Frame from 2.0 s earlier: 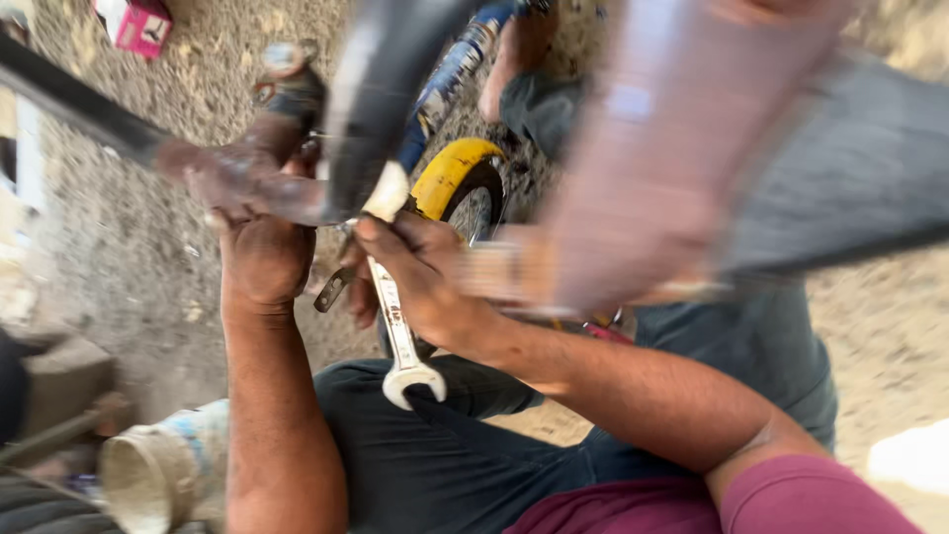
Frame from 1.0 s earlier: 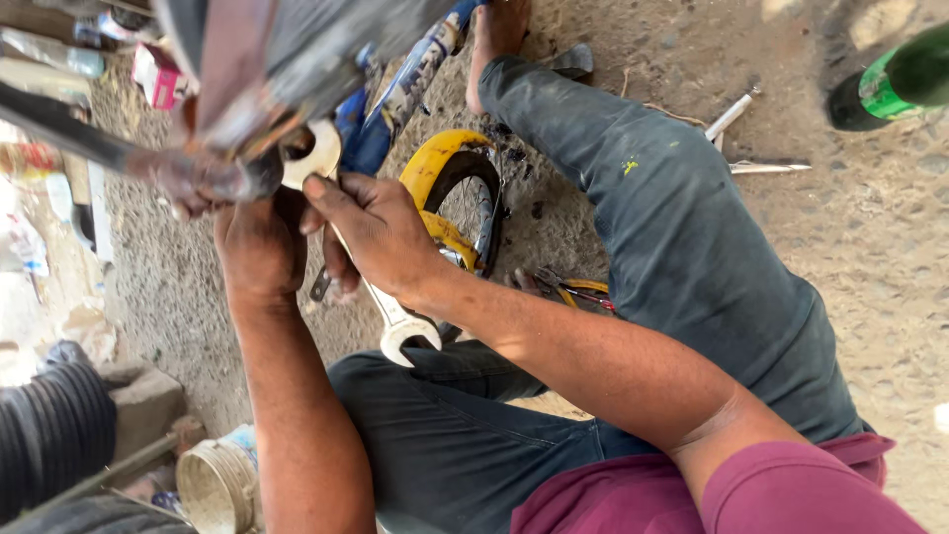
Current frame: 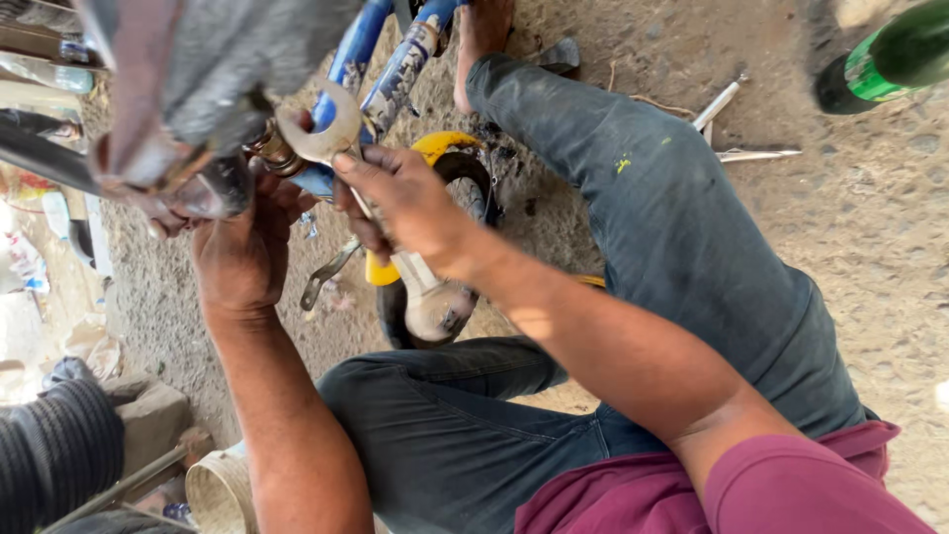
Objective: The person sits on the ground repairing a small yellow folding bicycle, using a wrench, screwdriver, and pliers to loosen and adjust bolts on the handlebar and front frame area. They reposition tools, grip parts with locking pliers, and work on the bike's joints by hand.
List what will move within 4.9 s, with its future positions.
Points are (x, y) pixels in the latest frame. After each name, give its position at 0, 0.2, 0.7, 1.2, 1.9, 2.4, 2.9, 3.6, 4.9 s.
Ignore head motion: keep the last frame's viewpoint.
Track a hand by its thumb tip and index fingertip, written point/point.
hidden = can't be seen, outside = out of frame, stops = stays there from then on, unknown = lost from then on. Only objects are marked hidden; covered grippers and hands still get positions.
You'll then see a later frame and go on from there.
large silver open-ended wrench: (378, 215) (354, 245) (337, 269) (340, 271) (411, 242) (294, 265) (378, 237) (360, 229) (489, 130)
small blue and yellow bicycle: (348, 111) (362, 130) (352, 151) (354, 157) (348, 111) (345, 130) (346, 126) (383, 49) (362, 11)
left hand: (236, 182)/(261, 152) (262, 190)/(263, 164) (249, 195)/(284, 194) (272, 185)/(295, 171) (280, 176)/(276, 131) (271, 173)/(270, 147) (268, 177)/(260, 136) (342, 136)/(357, 121) (348, 78)/(350, 47)
right hand: (337, 158)/(339, 205) (335, 193)/(324, 228) (284, 191)/(295, 236) (305, 207)/(304, 244) (343, 186)/(357, 218) (283, 202)/(281, 230) (352, 180)/(353, 220) (342, 154)/(322, 163) (419, 57)/(432, 95)

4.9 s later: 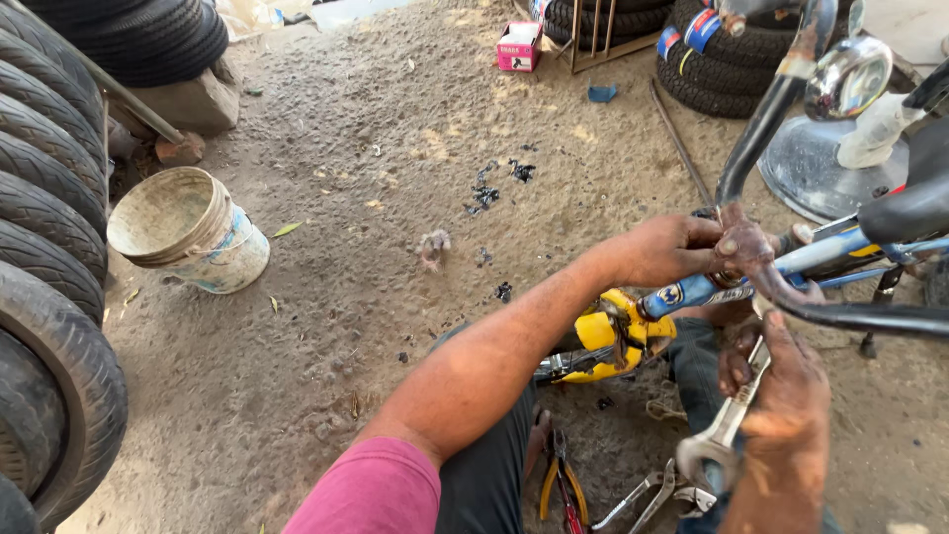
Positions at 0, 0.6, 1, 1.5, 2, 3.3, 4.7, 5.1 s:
large silver open-ended wrench: (746, 383) (641, 324) (647, 337) (707, 373) (667, 356) (664, 412) (661, 423) (641, 405)
small blue and yellow bicycle: (786, 267) (793, 266) (787, 269) (785, 270) (779, 270) (723, 273) (766, 274) (745, 270)
left hand: (732, 267)/(741, 256) (731, 280)/(732, 263) (730, 279)/(728, 266) (735, 279)/(731, 266) (725, 274)/(736, 264) (682, 264)/(687, 237) (737, 272)/(734, 242) (713, 264)/(727, 252)
right hand: (779, 317)/(747, 330) (701, 287)/(681, 279) (711, 289)/(675, 291) (746, 337)/(709, 322) (710, 293)/(683, 302) (677, 353)/(649, 373) (672, 371)/(656, 390) (658, 360)/(638, 375)

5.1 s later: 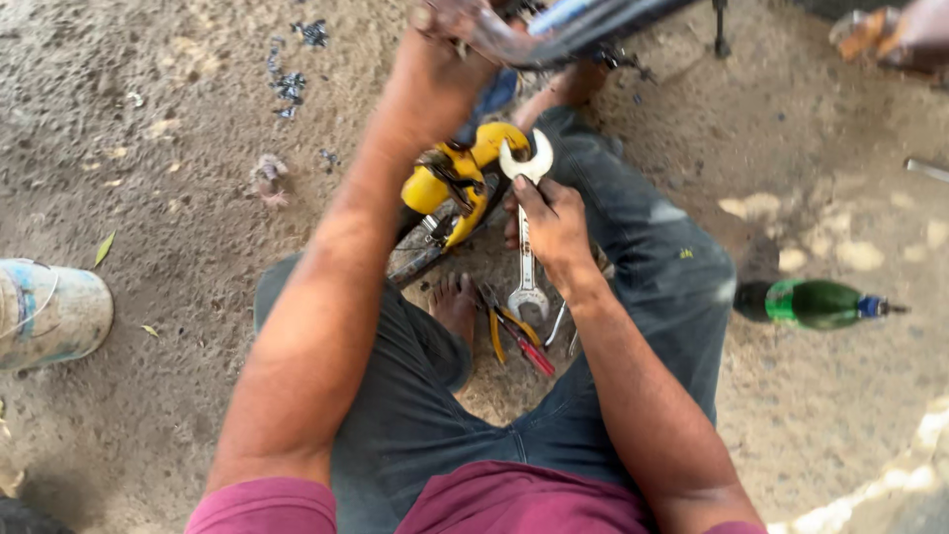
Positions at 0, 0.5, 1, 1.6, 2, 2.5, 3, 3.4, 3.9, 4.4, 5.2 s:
large silver open-ended wrench: (525, 230) (526, 233) (441, 168) (510, 170) (490, 174) (460, 151) (571, 161) (445, 154) (525, 172) (564, 128) (430, 155)
small blue and yellow bicycle: (541, 30) (490, 146) (498, 115) (511, 68) (506, 59) (521, 41) (531, 42) (542, 27) (544, 26) (561, 21) (547, 27)
left hand: (506, 42)/(513, 18) (505, 50)/(482, 59) unknown
right hand: (519, 178)/(511, 203) (520, 179)/(510, 199) (481, 90)/(441, 123) (521, 105)/(500, 141) (499, 71)/(483, 99) (495, 88)/(458, 114) (549, 71)/(538, 108) (489, 74)/(454, 89) (543, 88)/(519, 121) (525, 51)/(521, 92) (488, 73)/(450, 80)

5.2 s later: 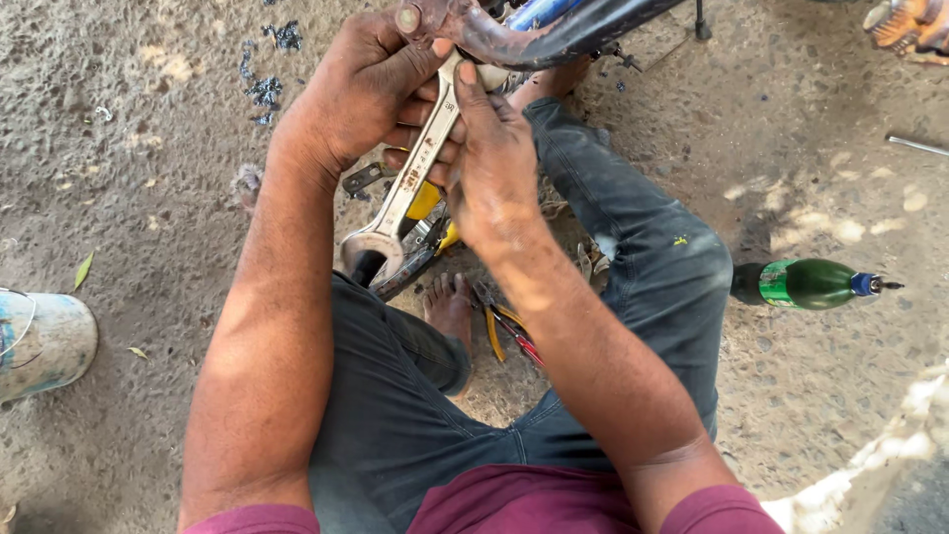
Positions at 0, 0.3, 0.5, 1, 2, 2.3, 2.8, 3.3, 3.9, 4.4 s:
large silver open-ended wrench: (421, 156) (554, 91) (513, 167) (558, 149) (574, 208) (580, 175) (466, 172) (495, 140) (560, 175) (521, 153)
small blue and yellow bicycle: (534, 18) (555, 7) (544, 8) outside outside outside (555, 8) outside outside outside
left hand: (439, 47)/(454, 64) (464, 59)/(468, 58) (469, 58)/(478, 39) (464, 34)/(462, 14) (534, 32)/outside (525, 39)/outside (466, 45)/(487, 49) (503, 7)/(527, 12) (490, 38)/(511, 37) (498, 30)/(516, 5)
right hand: (476, 68)/(437, 77) (532, 46)/(526, 71) (524, 86)/(500, 111) (515, 45)/(517, 48) (577, 139)/(562, 163) (587, 135)/(570, 144) (496, 119)/(463, 143) (529, 67)/(490, 108) (587, 131)/(551, 167) (524, 60)/(509, 86)

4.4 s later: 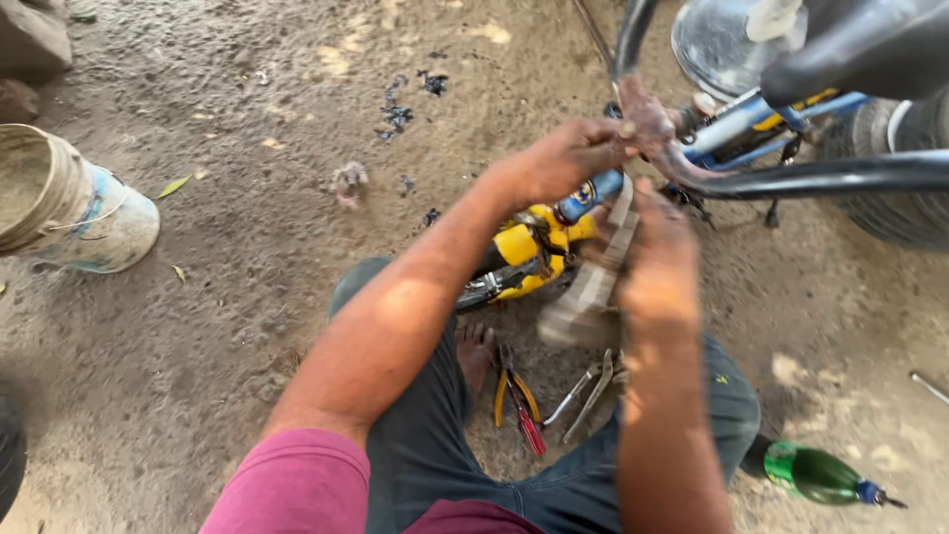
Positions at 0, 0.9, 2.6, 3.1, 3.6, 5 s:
large silver open-ended wrench: (611, 249) (552, 310) stops
small blue and yellow bicycle: (709, 145) (700, 145) (721, 145) (716, 143) (732, 134) (694, 174)
left hand: (632, 153)/(650, 142) (620, 161)/(648, 141) (725, 129)/(729, 119) (722, 145)/(729, 118) (692, 158)/(679, 133) (679, 189)/(668, 191)
right hand: (648, 183)/(625, 196) (825, 393)/(814, 393) unknown

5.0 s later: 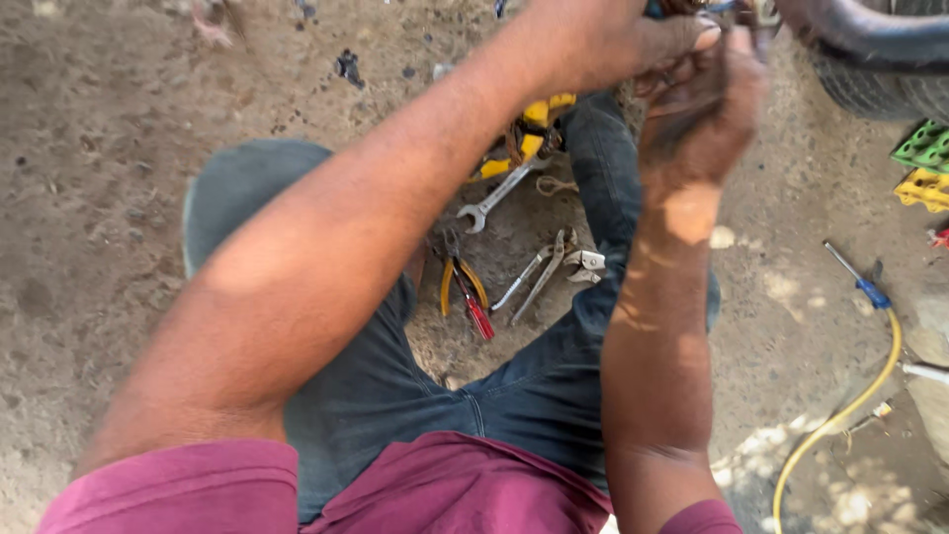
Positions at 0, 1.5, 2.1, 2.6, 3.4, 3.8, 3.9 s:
small blue and yellow bicycle: (727, 15) outside outside outside outside stops
small metal spanner: (730, 18) (706, 28) (704, 40) (700, 47) (702, 42) stops
left hand: (702, 38)/(682, 40) (678, 38)/outside (679, 40)/outside (668, 50)/outside (672, 36)/outside (670, 45)/outside (670, 45)/outside
right hand: (739, 30)/(717, 8) (753, 28)/(737, 19) (741, 51)/(734, 52) (741, 54)/(740, 54) (731, 37)/(710, 47) (753, 39)/(725, 75) (743, 41)/(719, 70)

